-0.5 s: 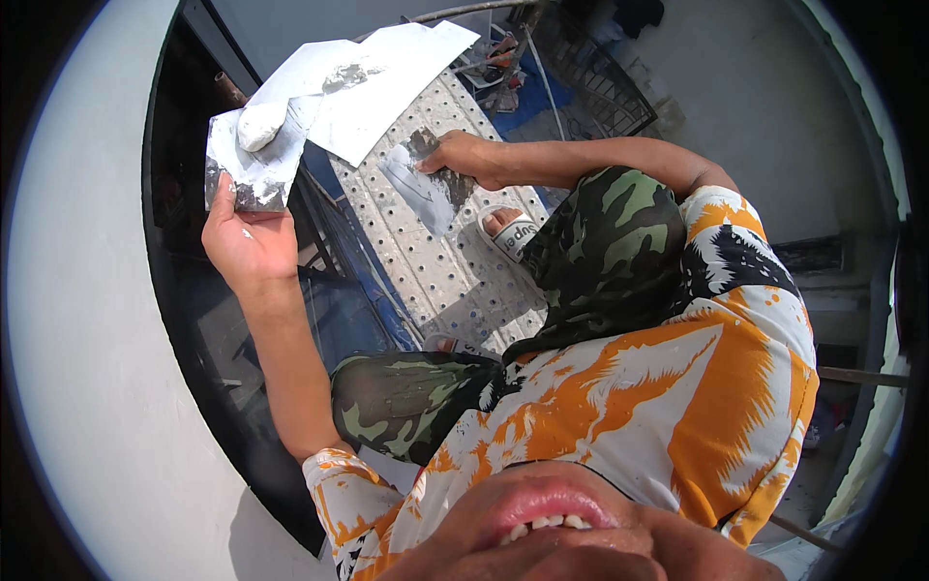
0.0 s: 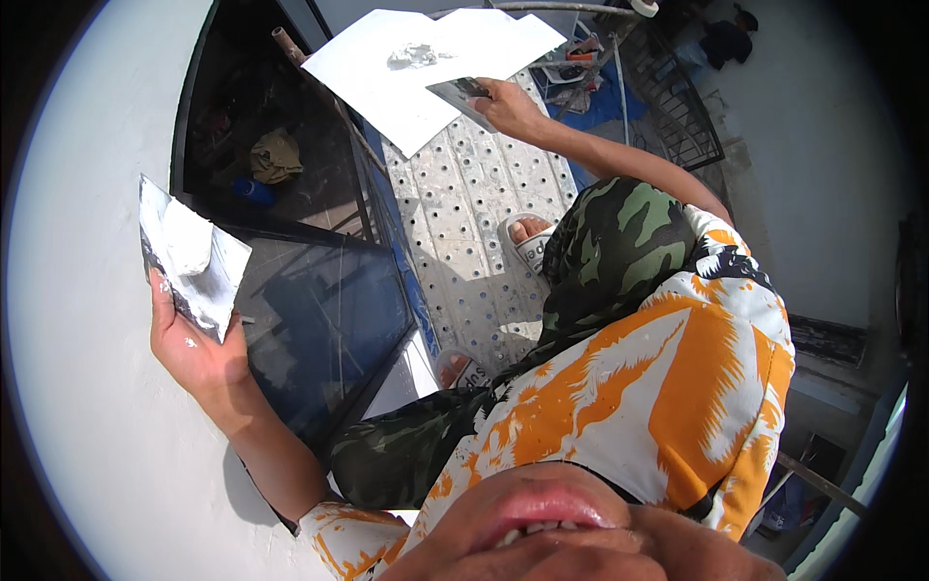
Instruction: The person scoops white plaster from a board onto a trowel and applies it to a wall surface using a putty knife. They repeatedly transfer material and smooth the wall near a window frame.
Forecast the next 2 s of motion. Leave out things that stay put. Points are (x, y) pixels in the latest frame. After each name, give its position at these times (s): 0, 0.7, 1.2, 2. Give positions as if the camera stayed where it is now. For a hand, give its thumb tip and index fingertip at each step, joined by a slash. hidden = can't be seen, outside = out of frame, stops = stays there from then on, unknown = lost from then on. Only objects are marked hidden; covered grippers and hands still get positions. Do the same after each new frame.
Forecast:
wide metal trowel blade: (192, 259) (269, 393) (324, 239) (429, 92)
small metal putty knife: (464, 100) (466, 67) (455, 63) (473, 71)
left hand: (154, 279)/(167, 242) (224, 391)/(230, 380) (284, 230)/(301, 220) (396, 90)/(409, 82)
right hand: (473, 101)/(472, 89) (485, 61)/(469, 64) (475, 52)/(462, 58) (485, 77)/(458, 69)

